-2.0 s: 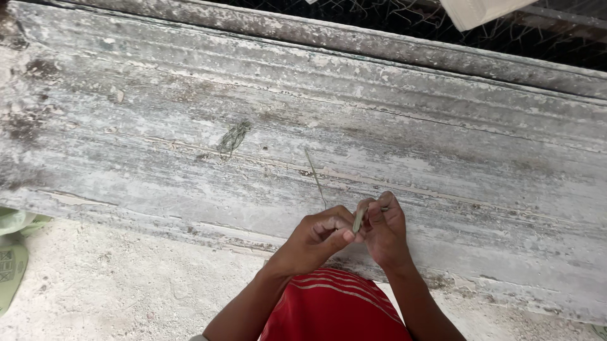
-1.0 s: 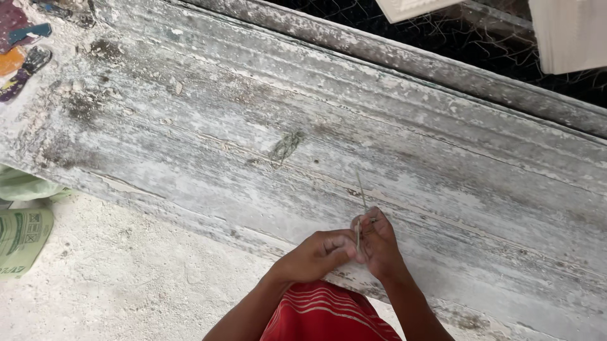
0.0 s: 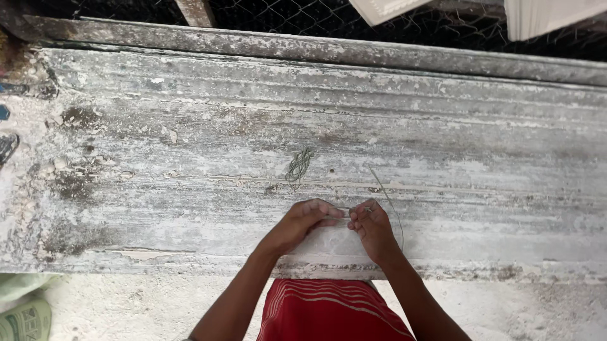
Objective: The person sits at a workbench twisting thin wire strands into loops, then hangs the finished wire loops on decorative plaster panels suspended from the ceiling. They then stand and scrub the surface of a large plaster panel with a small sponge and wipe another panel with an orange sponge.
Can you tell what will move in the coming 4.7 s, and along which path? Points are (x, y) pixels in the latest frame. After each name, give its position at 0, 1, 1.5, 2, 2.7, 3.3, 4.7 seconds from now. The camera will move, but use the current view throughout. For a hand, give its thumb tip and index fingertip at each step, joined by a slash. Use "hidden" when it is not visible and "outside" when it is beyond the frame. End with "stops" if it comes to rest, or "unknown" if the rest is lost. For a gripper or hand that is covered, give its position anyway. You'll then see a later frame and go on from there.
short thin wire strand: (346, 213) (342, 223) (291, 185) hidden hidden hidden hidden
short thin wire strand: (392, 207) (392, 207) (387, 198) (365, 206) (335, 220) (291, 259) (285, 282)
left hand: (327, 210)/(335, 215) (331, 227)/(326, 229) (303, 185)/(293, 177) (355, 224)/(369, 214) (336, 233)/(339, 231) (261, 246)/(265, 241) (269, 283)/(256, 263)
right hand: (359, 207)/(358, 211) (359, 213)/(357, 214) (387, 200)/(394, 201) (369, 198)/(363, 198) (357, 193)/(349, 198) (284, 211)/(276, 220) (280, 245)/(282, 254)

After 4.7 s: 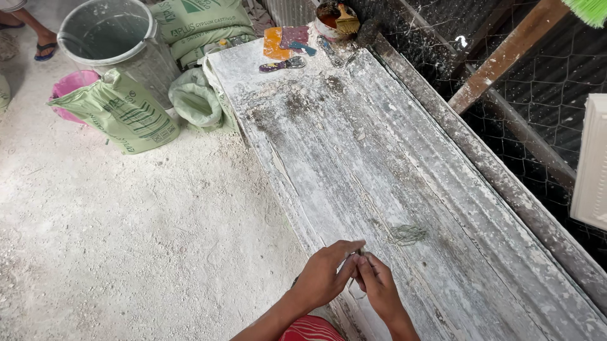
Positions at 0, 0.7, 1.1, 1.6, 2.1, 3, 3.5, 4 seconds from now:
short thin wire strand: (357, 275) (400, 289) (413, 289) (401, 281) (441, 288) (456, 285) (443, 288) (429, 290)
left hand: (356, 260)/(362, 241) (380, 275)/(402, 271) (400, 283)/(422, 275) (385, 273)/(408, 280) (414, 273)/(414, 276) (420, 298)/(431, 293) (411, 327)/(413, 329) (427, 286)/(424, 288)
right hand: (361, 260)/(352, 267) (391, 285)/(378, 284) (401, 288)/(389, 290) (393, 287)/(382, 288) (429, 299)/(428, 284) (427, 297)/(417, 288) (392, 330)/(388, 333) (419, 300)/(420, 299)

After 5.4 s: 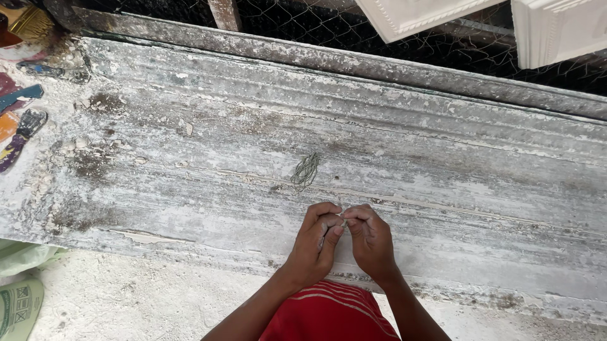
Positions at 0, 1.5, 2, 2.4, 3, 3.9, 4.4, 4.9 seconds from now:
short thin wire strand: (342, 219) (350, 218) (350, 219) (346, 221) (345, 224) (329, 218) (369, 242) (358, 221)
left hand: (340, 229)/(345, 222) (349, 227)/(350, 219) (344, 226)/(342, 223) (340, 225)/(342, 233) (337, 229)/(343, 230) (315, 202)/(327, 198) (353, 265)/(361, 265) (334, 222)/(345, 226)
right hand: (348, 221)/(345, 217) (358, 222)/(355, 216) (368, 211)/(363, 201) (355, 222)/(348, 229) (363, 219)/(355, 224) (355, 233)/(357, 235) (376, 217)/(372, 221) (382, 215)/(383, 220)

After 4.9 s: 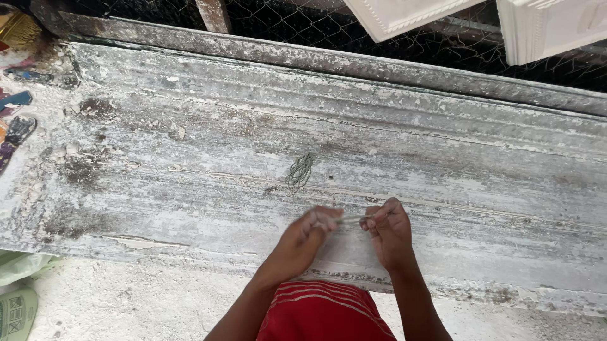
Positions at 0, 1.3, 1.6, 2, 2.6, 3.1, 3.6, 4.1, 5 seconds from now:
short thin wire strand: (352, 220) (310, 224) (333, 234) (336, 234) (322, 223) (319, 229) (294, 182) hidden hidden
left hand: (327, 221)/(339, 225) (302, 200)/(299, 198) (311, 235)/(313, 230) (328, 250)/(327, 255) (316, 211)/(310, 215) (304, 219)/(303, 216) (298, 180)/(297, 181) (299, 176)/(294, 180) (296, 171)/(293, 172)
right hand: (375, 213)/(377, 219) (332, 248)/(337, 248) (350, 230)/(352, 233) (354, 226)/(353, 227) (337, 233)/(339, 236) (341, 227)/(343, 229) (358, 216)/(350, 210) (351, 227)/(343, 225) (350, 223)/(343, 221)

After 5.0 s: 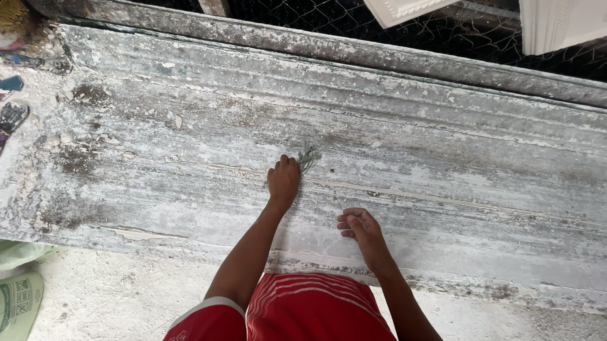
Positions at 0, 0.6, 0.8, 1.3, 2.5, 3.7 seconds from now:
bundle of wire loops: (305, 159) (331, 191) (327, 203) (323, 204) (336, 210) (471, 220)
left hand: (297, 163)/(293, 164) (321, 191)/(314, 188) (325, 206)/(320, 195) (322, 209)/(322, 191) (333, 215)/(337, 190) (433, 200)/(435, 182)
right hand: (351, 218)/(343, 215) (334, 206)/(338, 185) (325, 213)/(324, 180) (331, 212)/(326, 196) (324, 229)/(340, 180) (430, 216)/(434, 188)

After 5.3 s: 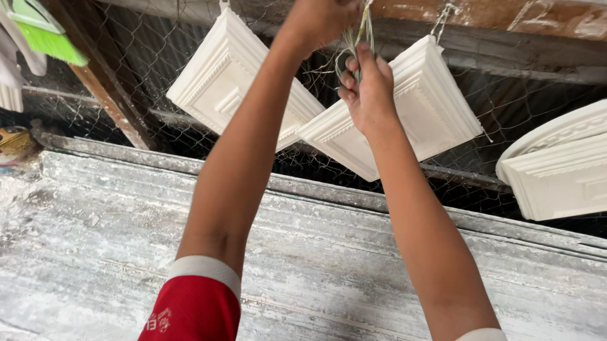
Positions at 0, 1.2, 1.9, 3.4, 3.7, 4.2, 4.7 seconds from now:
left hand: (366, 12)/(358, 14) outside outside outside outside outside outside
right hand: (363, 45)/(356, 58) outside outside outside outside outside outside

